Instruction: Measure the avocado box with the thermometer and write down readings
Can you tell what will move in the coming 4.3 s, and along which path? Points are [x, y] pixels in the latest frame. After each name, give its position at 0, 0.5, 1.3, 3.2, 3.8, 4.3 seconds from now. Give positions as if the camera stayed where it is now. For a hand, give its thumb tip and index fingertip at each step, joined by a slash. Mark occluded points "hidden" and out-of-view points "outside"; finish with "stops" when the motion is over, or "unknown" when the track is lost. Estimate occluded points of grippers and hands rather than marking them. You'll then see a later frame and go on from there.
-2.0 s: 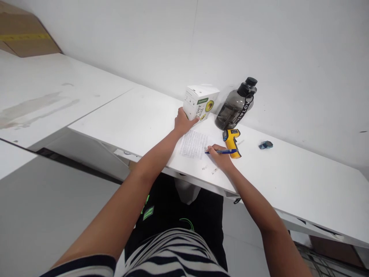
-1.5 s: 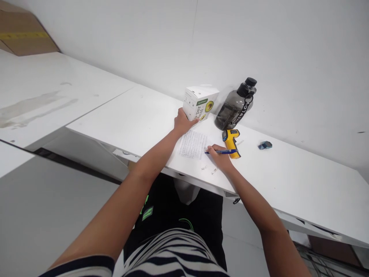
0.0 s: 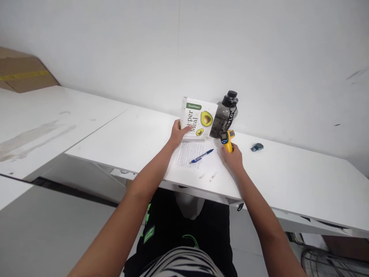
white avocado box: [198, 119] [203, 125] [205, 126] [189, 116] stops
yellow infrared thermometer: [227, 141] [221, 143] [218, 142] [238, 139] stops
left hand: [192, 125]/[184, 121] [196, 130]/[190, 122] [198, 134]/[194, 121] [190, 126]/[175, 117] [190, 127]/[176, 119] [189, 129]/[176, 122]
right hand: [222, 145]/[227, 145] [217, 152]/[219, 155] [215, 153]/[217, 154] [230, 144]/[235, 140] stops

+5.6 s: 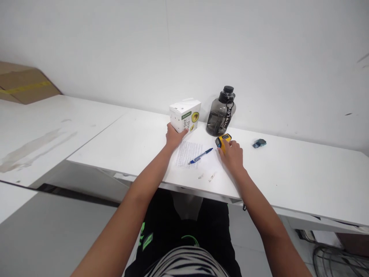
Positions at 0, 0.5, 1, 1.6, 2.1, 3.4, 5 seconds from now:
blue pen: [201, 156] [198, 156] [221, 154] [213, 158] [210, 160] [208, 159] [198, 157]
right hand: [219, 149]/[221, 141] [208, 154]/[208, 153] [208, 151]/[212, 151] [202, 159]/[203, 162] [201, 160]/[203, 163] [203, 159]/[204, 162] [209, 154]/[206, 149]

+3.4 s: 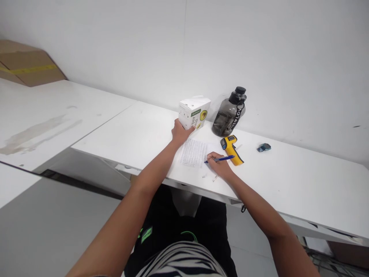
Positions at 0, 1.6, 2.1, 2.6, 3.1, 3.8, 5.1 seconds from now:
white avocado box: [194, 113] [194, 113] [193, 114] [189, 109] [200, 115] [205, 115] [211, 116]
yellow infrared thermometer: [231, 148] [231, 148] [229, 143] [230, 143] [223, 144] [216, 147] [213, 150]
blue pen: [220, 159] [205, 156] [202, 151] stops
left hand: [195, 127]/[183, 121] [194, 127]/[182, 121] [194, 127]/[182, 122] [181, 111]/[179, 114] [190, 117]/[184, 116] [196, 128]/[187, 119] [197, 135]/[188, 118]
right hand: [208, 158]/[208, 161] [214, 153]/[210, 148] [225, 147]/[226, 144] [225, 149]/[231, 145] [218, 154]/[218, 152] [210, 156]/[206, 151] [208, 162]/[205, 146]

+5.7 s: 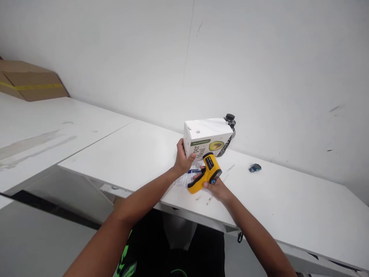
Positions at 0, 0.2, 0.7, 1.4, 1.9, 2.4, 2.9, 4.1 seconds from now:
white avocado box: [207, 138] [207, 139] [207, 139] [208, 139] [208, 139] [209, 138] [207, 138] [186, 135]
yellow infrared thermometer: [208, 171] [208, 172] [208, 172] [208, 172] [208, 171] [209, 172] [208, 171] [229, 164]
left hand: [192, 156]/[184, 139] [193, 156]/[185, 139] [193, 158]/[184, 138] [193, 157]/[185, 138] [192, 156]/[185, 138] [192, 157]/[185, 138] [192, 156]/[184, 138] [188, 143]/[175, 137]
right hand: [203, 184]/[199, 168] [203, 184]/[200, 169] [203, 186]/[200, 169] [202, 186]/[200, 167] [202, 186]/[200, 166] [202, 187]/[201, 169] [202, 186]/[200, 166] [221, 164]/[224, 166]

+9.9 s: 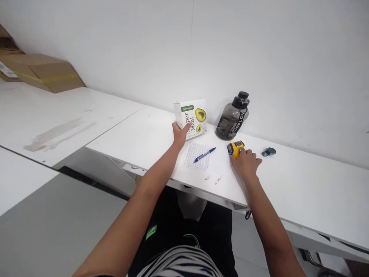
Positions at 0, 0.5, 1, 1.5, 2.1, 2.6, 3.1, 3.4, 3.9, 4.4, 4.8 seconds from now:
white avocado box: [191, 119] [200, 121] [211, 130] [211, 130] [211, 130] [210, 130] [203, 125] [194, 120] [195, 119] stops
yellow infrared thermometer: [236, 148] [243, 141] [225, 144] [226, 144] [226, 144] [225, 144] [230, 145] [243, 141] [241, 138] [235, 147] [235, 146]
left hand: [191, 122]/[180, 123] [194, 123]/[186, 122] [205, 134]/[196, 126] [205, 135]/[197, 127] [205, 135]/[197, 127] [206, 135]/[197, 127] [201, 130]/[189, 124] [195, 127]/[182, 121] unknown
right hand: [232, 154]/[239, 150] [241, 145]/[238, 147] [224, 157]/[224, 147] [224, 156]/[223, 148] [224, 157]/[224, 150] [224, 157]/[225, 152] [225, 154]/[226, 148] [232, 148]/[236, 143] [235, 145]/[236, 139] [231, 153]/[237, 150] [224, 152]/[221, 147]

